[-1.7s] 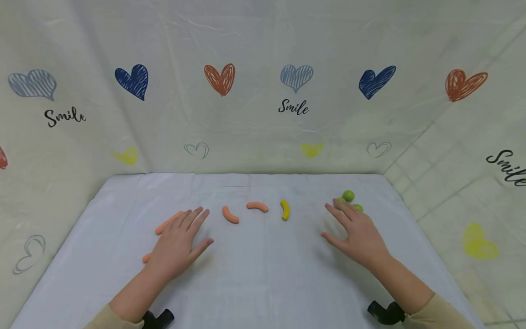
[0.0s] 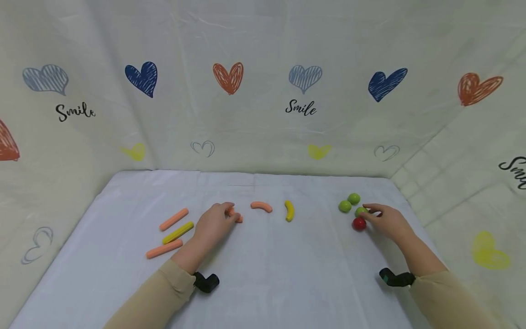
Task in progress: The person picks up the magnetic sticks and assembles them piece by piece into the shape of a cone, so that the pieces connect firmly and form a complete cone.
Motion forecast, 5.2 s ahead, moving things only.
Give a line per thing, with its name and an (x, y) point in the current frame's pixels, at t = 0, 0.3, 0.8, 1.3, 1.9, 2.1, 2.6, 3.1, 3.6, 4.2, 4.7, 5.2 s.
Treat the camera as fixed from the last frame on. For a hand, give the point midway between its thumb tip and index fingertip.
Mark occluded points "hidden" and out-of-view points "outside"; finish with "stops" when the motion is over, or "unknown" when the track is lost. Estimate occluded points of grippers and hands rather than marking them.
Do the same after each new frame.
pink curved magnetic stick: (235, 215) (235, 215) (234, 214) (235, 210) (235, 209) (235, 210) (233, 214) (231, 221) (234, 227) (238, 234) (238, 237) (237, 240)
green magnetic ball: (361, 212) (360, 212) (364, 213) (364, 214) (368, 216) (369, 216) (366, 206) (330, 209) (281, 224) (256, 235) stops
left hand: (242, 211) (242, 211) (242, 209) (244, 208) (243, 209) (243, 210) (242, 213) (240, 221) (245, 226) (248, 234) stops
right hand: (369, 212) (368, 212) (371, 214) (372, 214) (374, 217) (376, 217) (373, 207) (338, 210) (288, 226) (262, 236) stops

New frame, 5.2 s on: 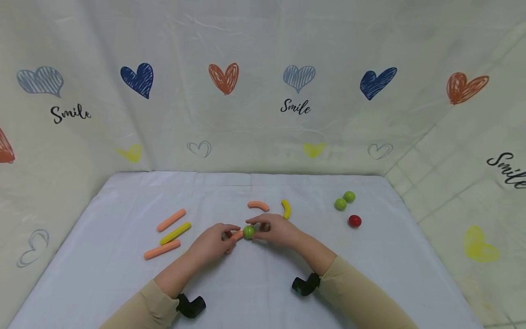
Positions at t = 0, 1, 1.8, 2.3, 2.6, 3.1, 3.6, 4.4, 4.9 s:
pink curved magnetic stick: (259, 205) (258, 204) (257, 204) (258, 203) (262, 209) (267, 228) (265, 231) stops
right hand: (256, 232) (270, 205) (262, 205) (261, 204) (265, 211) (271, 229) (270, 232) stops

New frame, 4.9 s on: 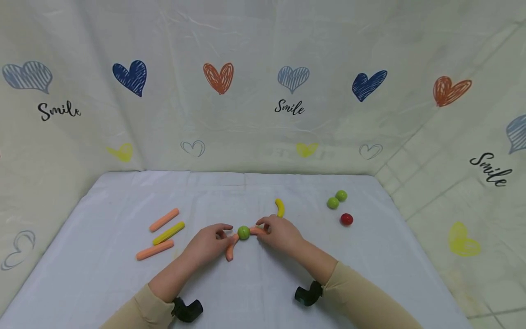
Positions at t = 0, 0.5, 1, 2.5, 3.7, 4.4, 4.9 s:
pink curved magnetic stick: (231, 246) (230, 248) (230, 249) (245, 263) stops
pink curved magnetic stick: (259, 231) (259, 232) (261, 233) (246, 227) stops
green magnetic ball: (243, 232) (244, 233) (245, 232) (238, 244) stops
left hand: (242, 233) (251, 229) (257, 234) (249, 229) (254, 228) stops
right hand: (262, 231) (268, 232) (272, 239) (262, 220) (346, 200) (341, 203) (334, 198)

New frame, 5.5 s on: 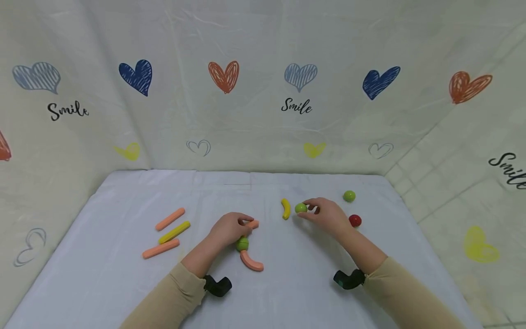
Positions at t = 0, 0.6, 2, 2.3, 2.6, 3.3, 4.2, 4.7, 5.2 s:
yellow curved magnetic stick: (287, 208) (287, 208) (286, 209) (286, 209) (286, 207) (284, 209) (280, 224) stops
green magnetic ball: (301, 209) (268, 223) stops
right hand: (308, 212) (274, 227) (293, 211) (295, 208) (292, 206) (293, 210) (287, 225) stops

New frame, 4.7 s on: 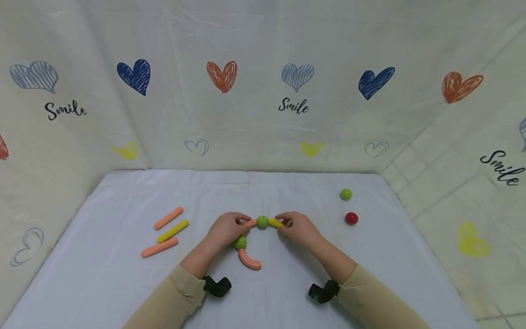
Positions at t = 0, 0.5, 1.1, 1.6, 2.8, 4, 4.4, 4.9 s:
pink curved magnetic stick: (247, 260) (247, 261) (249, 263) (265, 266) (276, 258) stops
pink curved magnetic stick: (249, 224) (250, 224) (246, 234) (243, 243) stops
yellow curved magnetic stick: (277, 224) (277, 225) (276, 226) (270, 222) (264, 217) stops
green magnetic ball: (240, 242) (240, 243) (240, 245) (248, 254) (257, 256) stops
green magnetic ball: (262, 222) (262, 222) (262, 223) (257, 223) (247, 221) hidden hidden hidden
left hand: (257, 226) (265, 223) (271, 224) (267, 225) (262, 220) (271, 218) stops
right hand: (284, 226) (287, 228) (284, 231) (279, 225) (275, 213) (356, 191) (352, 192) (350, 194)

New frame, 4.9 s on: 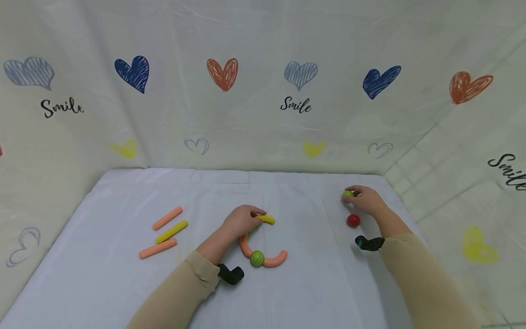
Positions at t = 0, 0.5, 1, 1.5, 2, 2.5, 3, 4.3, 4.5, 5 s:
pink curved magnetic stick: (277, 261) (277, 261) (277, 261) (277, 261) (277, 261) (277, 261) (277, 261) (278, 258) (280, 257) (281, 247)
pink curved magnetic stick: (245, 247) (245, 247) (245, 247) (245, 247) (245, 247) (245, 247) (245, 247) (246, 252) (248, 254) (252, 256)
yellow curved magnetic stick: (265, 218) (265, 219) (265, 218) (265, 217) (265, 217) (263, 217) (264, 217) (262, 221) (259, 223) (256, 224)
green magnetic ball: (257, 259) (257, 259) (257, 259) (257, 259) (257, 259) (257, 259) (257, 259) (261, 262) (266, 262) (272, 258)
green magnetic ball: (348, 195) (345, 194) (321, 203) (288, 224) (279, 224) (277, 223) (277, 224) (276, 226) (274, 226) (271, 226)
left hand: (271, 219) (271, 220) (271, 220) (270, 219) (270, 218) (270, 218) (270, 218) (268, 223) (265, 225) (263, 228)
right hand: (352, 195) (350, 193) (326, 203) (294, 225) (283, 227) (283, 223) (288, 227) (288, 258) (290, 254) (289, 241)

